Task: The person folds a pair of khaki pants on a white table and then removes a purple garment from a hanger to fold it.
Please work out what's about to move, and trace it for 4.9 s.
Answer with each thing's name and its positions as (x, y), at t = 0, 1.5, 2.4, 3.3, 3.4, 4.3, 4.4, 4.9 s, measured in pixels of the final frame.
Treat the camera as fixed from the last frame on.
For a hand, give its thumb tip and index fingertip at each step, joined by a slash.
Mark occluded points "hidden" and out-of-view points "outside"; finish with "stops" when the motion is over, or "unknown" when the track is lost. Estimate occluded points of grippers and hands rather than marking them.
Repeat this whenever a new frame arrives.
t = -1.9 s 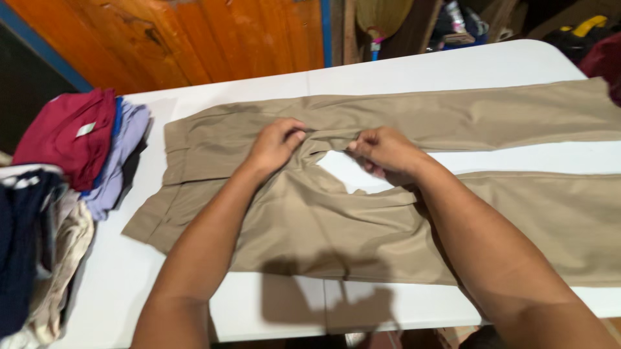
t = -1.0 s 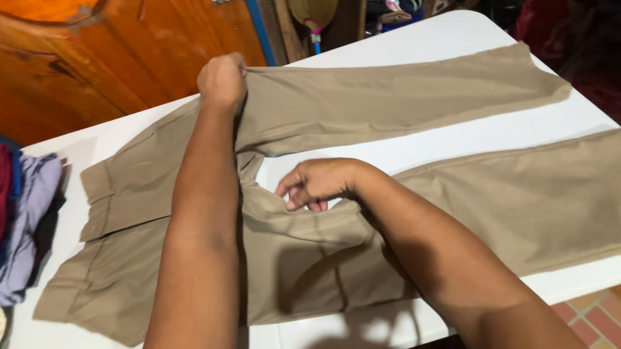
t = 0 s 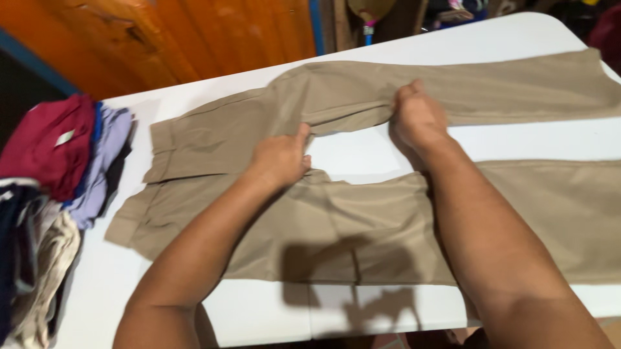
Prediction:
khaki pants: (349, 208) (345, 201) (331, 230) (313, 259) (309, 270) (318, 211) (318, 211) (310, 244)
left hand: (306, 159)/(303, 131) (180, 172)/(148, 156) (179, 186)/(163, 170) (171, 238)/(116, 165) (189, 248)/(147, 175) (233, 306)/(277, 259) (219, 313)/(255, 269) (190, 335)/(197, 334)
right hand: (406, 101)/(404, 96) (331, 150)/(340, 156) (313, 196)/(321, 197) (305, 212)/(301, 178) (305, 215)/(302, 179) (325, 219)/(318, 236) (328, 217)/(325, 234) (323, 232)/(316, 222)

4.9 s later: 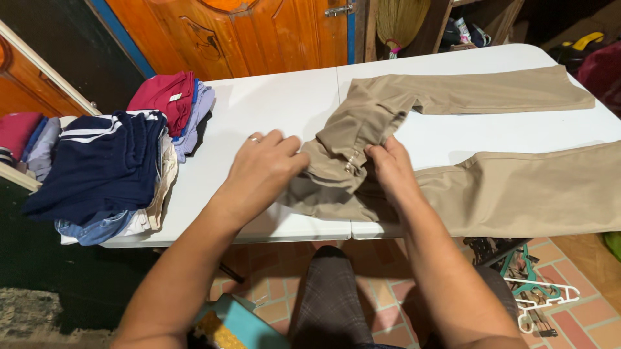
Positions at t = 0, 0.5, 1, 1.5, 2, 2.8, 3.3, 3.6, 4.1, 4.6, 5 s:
khaki pants: (364, 136) (371, 191) (358, 161) (375, 150) (376, 126) (398, 84) (427, 78) (433, 77) (415, 93) (363, 152) (359, 150)
left hand: (291, 167)/(295, 166) (327, 133)/(328, 128) (318, 104)/(352, 58) (336, 102)/(411, 72) (310, 28)/(376, 34) outside outside outside (254, 61)/(273, 20) (234, 142)/(246, 121) (292, 119)/(292, 107)
right hand: (368, 146)/(363, 142) (358, 147)/(346, 131) (371, 135)/(368, 67) (387, 74)/outside (400, 66)/outside (472, 24)/(426, 33) (540, 19)/(519, 18) outside outside/(477, 5) (347, 102)/(352, 102) (345, 103)/(352, 100)

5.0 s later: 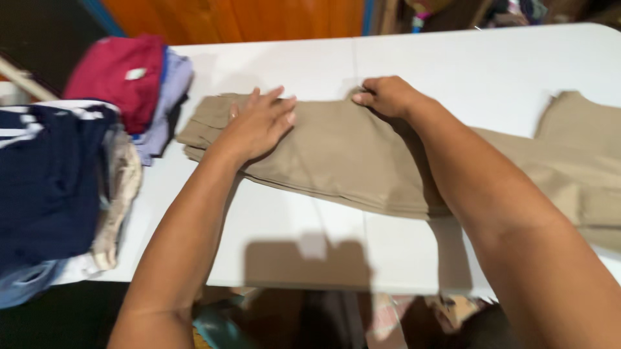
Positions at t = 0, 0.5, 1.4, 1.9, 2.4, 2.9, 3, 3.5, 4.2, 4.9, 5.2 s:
khaki pants: (369, 160) (387, 152) (446, 169) (450, 168) (404, 159) (403, 156) (400, 155) (494, 205) (461, 152) (450, 159) (423, 156)
left hand: (286, 120)/(287, 101) (281, 135)/(276, 114) (491, 211)/(532, 184) (517, 217)/(567, 190) (507, 117)/(513, 113) (263, 32)/(265, 23) (281, 65)/(281, 57) (545, 128)/(584, 43) (472, 213)/(502, 169) (482, 217)/(493, 183) (478, 217)/(490, 183)
right hand: (354, 99)/(363, 93) (477, 160)/(481, 128) (579, 169)/(607, 134) (591, 141)/(598, 139) (584, 162)/(577, 158) (595, 137)/(616, 133) (597, 120)/outside (576, 103)/(594, 91) outside (614, 162)/outside outside

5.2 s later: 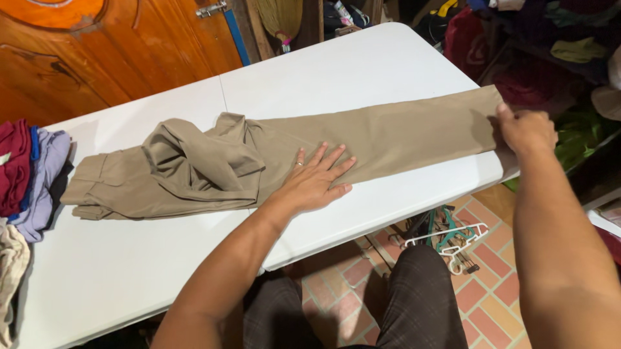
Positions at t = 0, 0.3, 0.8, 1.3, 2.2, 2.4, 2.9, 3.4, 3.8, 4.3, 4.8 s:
khaki pants: (283, 155) (283, 159) (294, 159) (294, 159) (284, 167) (266, 173) (309, 165) (296, 152) (320, 155) (318, 155) (328, 148)
left hand: (349, 189)/(353, 160) (348, 192)/(352, 161) (353, 195)/(360, 167) (302, 170)/(291, 150) (171, 160)/(172, 131) (191, 118)/(186, 95) (312, 142)/(317, 93) (321, 202)/(321, 167) (320, 131)/(323, 123) (330, 132)/(330, 128) (335, 114)/(340, 107)
right hand: (496, 111)/(515, 110) (492, 116)/(506, 113) (410, 113)/(417, 91) (350, 130)/(351, 112) (328, 153)/(327, 133) (289, 160)/(286, 148) (481, 65)/(416, 59) (546, 83)/(514, 91) (500, 114)/(494, 108) (515, 119)/(497, 105) (522, 117)/(505, 93)

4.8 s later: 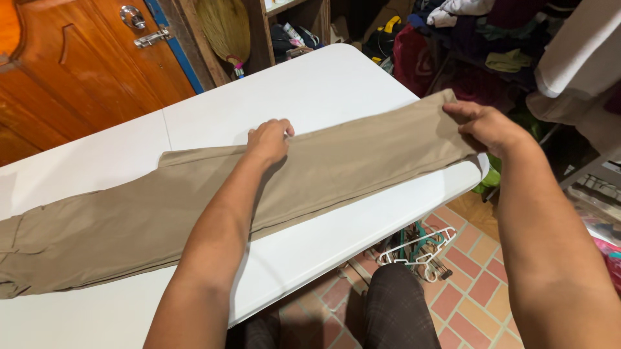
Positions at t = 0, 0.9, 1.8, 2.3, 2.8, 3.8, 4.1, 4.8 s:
khaki pants: (277, 184) (235, 198) (235, 198) (235, 198) (251, 203) (209, 223) (163, 235) (120, 224)
left hand: (285, 143)/(290, 134) (290, 190)/(287, 166) (104, 227)/(93, 213) (246, 207)/(240, 180) (363, 214)/(360, 183) (319, 145)/(295, 119) (206, 160)/(170, 137) (22, 216)/(17, 169)
right hand: (462, 131)/(444, 109) (407, 138)/(418, 123) (307, 169)/(309, 148) (308, 166)/(309, 146) (433, 139)/(454, 127) (335, 111)/(331, 101) (206, 199)/(208, 180) (167, 243)/(147, 244)

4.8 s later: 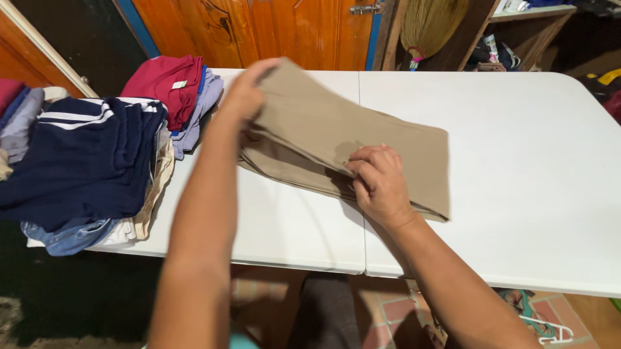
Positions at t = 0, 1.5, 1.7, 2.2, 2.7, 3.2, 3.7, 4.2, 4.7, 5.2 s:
khaki pants: (335, 141) (340, 163) (335, 162) (376, 173) (414, 187) (374, 163) (378, 161) (383, 159) (392, 164) (380, 173)
left hand: (258, 100)/(276, 64) (343, 156)/(340, 134) (388, 175)/(388, 151) (465, 188)/(458, 158) (430, 161)/(427, 138) (403, 118)/(423, 131) (441, 123)/(447, 119) (457, 123)/(448, 109) (456, 128)/(465, 124) (409, 161)/(404, 127)
right hand: (359, 176)/(350, 168) (425, 160)/(436, 144) (408, 185)/(412, 155) (470, 197)/(476, 164) (516, 187)/(523, 148) (400, 177)/(399, 136) (408, 202)/(407, 183) (396, 208)/(401, 183) (405, 215)/(404, 193) (452, 197)/(454, 179)

